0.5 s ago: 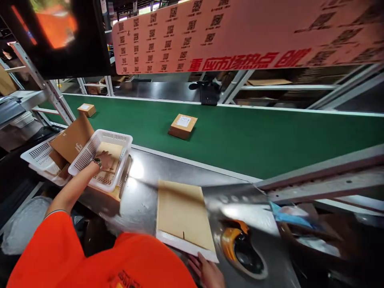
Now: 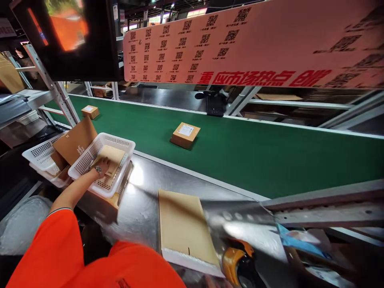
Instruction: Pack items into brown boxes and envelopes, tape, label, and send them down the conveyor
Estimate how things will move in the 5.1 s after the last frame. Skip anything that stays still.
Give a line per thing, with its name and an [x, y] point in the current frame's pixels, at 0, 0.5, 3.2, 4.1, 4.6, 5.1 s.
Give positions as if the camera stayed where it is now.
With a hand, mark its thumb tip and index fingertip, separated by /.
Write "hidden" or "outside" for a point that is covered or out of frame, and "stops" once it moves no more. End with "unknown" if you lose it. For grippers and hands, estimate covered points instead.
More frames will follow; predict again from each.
tan padded envelope: [185, 230] [185, 230] [175, 212] [195, 238] [193, 249] [175, 226]

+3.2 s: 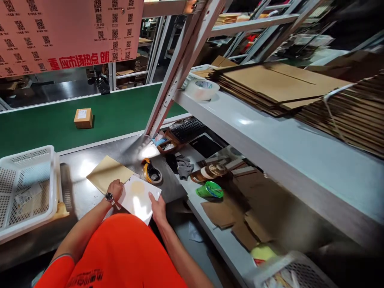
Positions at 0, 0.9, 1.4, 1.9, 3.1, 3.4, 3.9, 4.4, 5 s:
tan padded envelope: [111, 176] [125, 181] [127, 187] [117, 185] [119, 183] [119, 183] [119, 183] [119, 183] [114, 184]
left hand: [122, 189]/[122, 189] [136, 189]/[136, 193] [114, 176]/[113, 180] [111, 187]/[108, 176] [134, 205]/[135, 178] unknown

